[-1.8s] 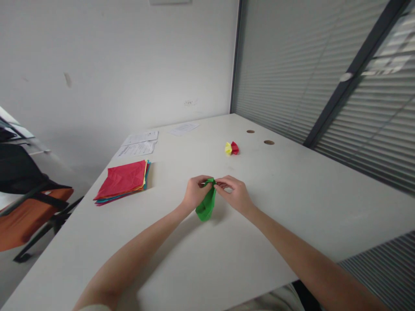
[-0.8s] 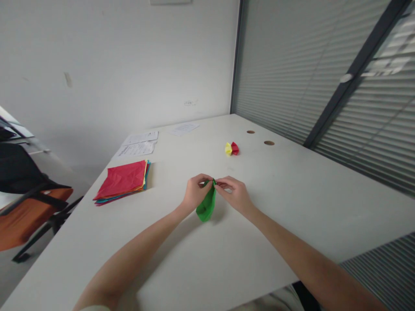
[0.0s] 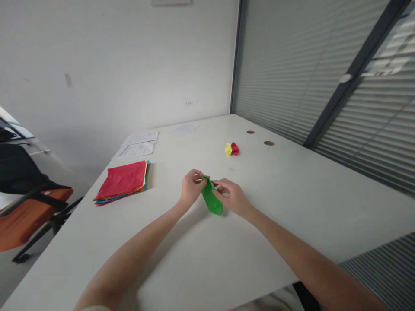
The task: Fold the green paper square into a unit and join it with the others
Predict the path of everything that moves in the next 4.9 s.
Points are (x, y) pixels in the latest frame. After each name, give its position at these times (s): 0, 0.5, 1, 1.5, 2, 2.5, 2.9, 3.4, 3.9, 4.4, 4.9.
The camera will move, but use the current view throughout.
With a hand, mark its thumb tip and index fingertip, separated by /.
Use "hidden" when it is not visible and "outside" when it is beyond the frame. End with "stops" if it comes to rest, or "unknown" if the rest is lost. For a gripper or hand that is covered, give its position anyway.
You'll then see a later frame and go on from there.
folded green paper: (211, 197) (212, 196) (213, 187) (213, 181) (214, 189) (216, 197) (214, 196) (214, 187) (215, 195) stops
left hand: (208, 179)/(203, 177) (206, 180)/(210, 176) (209, 178)/(213, 174) (213, 181)/(216, 176) (211, 181)/(216, 175) (210, 180)/(212, 176) (204, 181)/(210, 176) (203, 184)/(210, 175) (209, 188)/(215, 186) (207, 185)/(211, 183) (209, 190)/(216, 190)
right hand: (214, 191)/(209, 184) (214, 191)/(209, 182) (216, 188)/(213, 179) (218, 186)/(217, 184) (219, 187)/(213, 176) (217, 187)/(210, 177) (215, 188)/(210, 178) (219, 184)/(217, 182) (217, 188)/(218, 194) (218, 194)/(209, 183) (219, 189)/(217, 189)

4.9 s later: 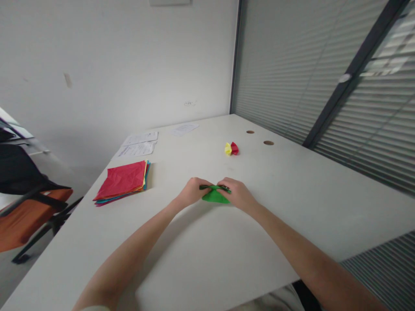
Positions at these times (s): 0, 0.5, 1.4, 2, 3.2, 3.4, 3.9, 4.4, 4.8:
folded green paper: (215, 194) (219, 188) (216, 189) (209, 183) stops
left hand: (209, 190)/(216, 189) (211, 195)/(215, 184) (204, 192)/(210, 190) (201, 187)/(204, 185) (202, 184)/(204, 188) (200, 184)/(202, 188) (201, 185)/(199, 187) (206, 188)/(203, 189) (207, 188)/(203, 185)
right hand: (219, 189)/(217, 189) (223, 184)/(222, 187) (220, 186)/(216, 181) (218, 185)/(214, 185) (219, 180)/(219, 184) stops

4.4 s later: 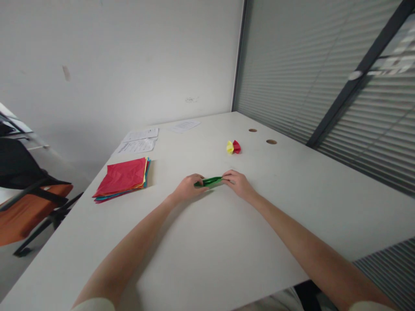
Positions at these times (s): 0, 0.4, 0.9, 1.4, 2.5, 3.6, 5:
left hand: (207, 188)/(204, 188) (209, 188)/(205, 184) (210, 188)/(212, 177) (208, 186)/(216, 181) (217, 185)/(215, 185) (209, 185)/(212, 186) (205, 177)/(203, 181)
right hand: (222, 179)/(219, 182) (222, 180)/(218, 181) (221, 182)/(217, 182) (220, 180)/(217, 180) (218, 179)/(218, 173) (216, 181)/(213, 180) (220, 175)/(224, 173)

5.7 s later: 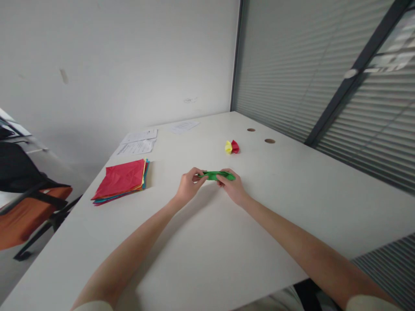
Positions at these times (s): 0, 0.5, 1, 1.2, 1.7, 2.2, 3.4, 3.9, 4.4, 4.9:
folded green paper: (215, 175) (214, 176) (214, 178) (213, 180) (213, 178) (212, 178) (211, 177) (211, 181) (211, 178) (209, 182)
left hand: (207, 177)/(202, 176) (206, 177)/(199, 172) (210, 181)/(210, 176) (209, 181)/(211, 177) (207, 177)/(209, 173) (206, 177)/(208, 175) (204, 180)/(199, 180) (203, 182)/(197, 185) (201, 180)/(194, 181) (200, 188)/(195, 188)
right hand: (217, 176)/(221, 173) (217, 177)/(221, 175) (216, 179)/(220, 177) (216, 180)/(219, 178) (217, 178)/(220, 176) (215, 178)/(217, 176) (219, 182)/(220, 181) (220, 184)/(223, 185) (223, 177)/(225, 179) (220, 184)/(223, 187)

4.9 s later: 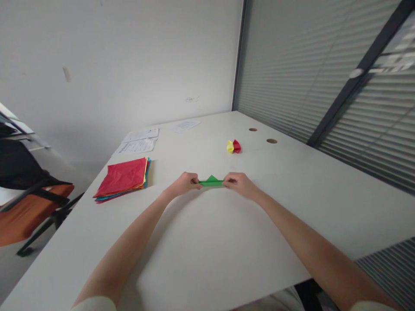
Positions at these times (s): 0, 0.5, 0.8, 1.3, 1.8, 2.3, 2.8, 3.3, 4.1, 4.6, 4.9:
folded green paper: (211, 181) (214, 175) (214, 175) (214, 174) (213, 173) (212, 173) (212, 173) (214, 171) (204, 161) (205, 163) (204, 165)
left hand: (202, 187)/(197, 187) (203, 177)/(198, 179) (203, 176)/(197, 177) (203, 176)/(198, 175) (202, 172)/(198, 169) (201, 172)/(201, 170) (201, 166)/(201, 169) (206, 168)/(207, 170) (199, 161)/(198, 161) stops
right hand: (222, 183)/(225, 187) (224, 175)/(227, 176) (225, 174)/(228, 174) (226, 174)/(230, 175) (225, 174)/(229, 175) (223, 175)/(228, 176) (222, 176)/(227, 177) (211, 171)/(211, 170) (202, 161)/(198, 160) (201, 162)/(199, 163) (201, 163)/(198, 164)

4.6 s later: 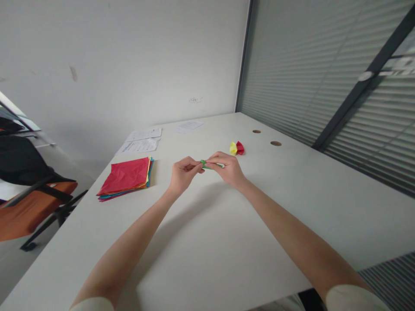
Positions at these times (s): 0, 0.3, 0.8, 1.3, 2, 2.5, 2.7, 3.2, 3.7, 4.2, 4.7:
folded green paper: (209, 165) (208, 168) (207, 166) (210, 170) (214, 177) (197, 183) (197, 183) (198, 180) (201, 177) (198, 170) (197, 170)
left hand: (205, 165)/(201, 167) (203, 164)/(200, 166) (202, 163)/(199, 165) (205, 167)/(202, 168) (204, 165)/(205, 164) (209, 170)/(214, 167) (208, 168)/(213, 168) (205, 164)/(210, 165) (206, 167)/(211, 168) (204, 167)/(205, 158) (204, 166)/(205, 158)

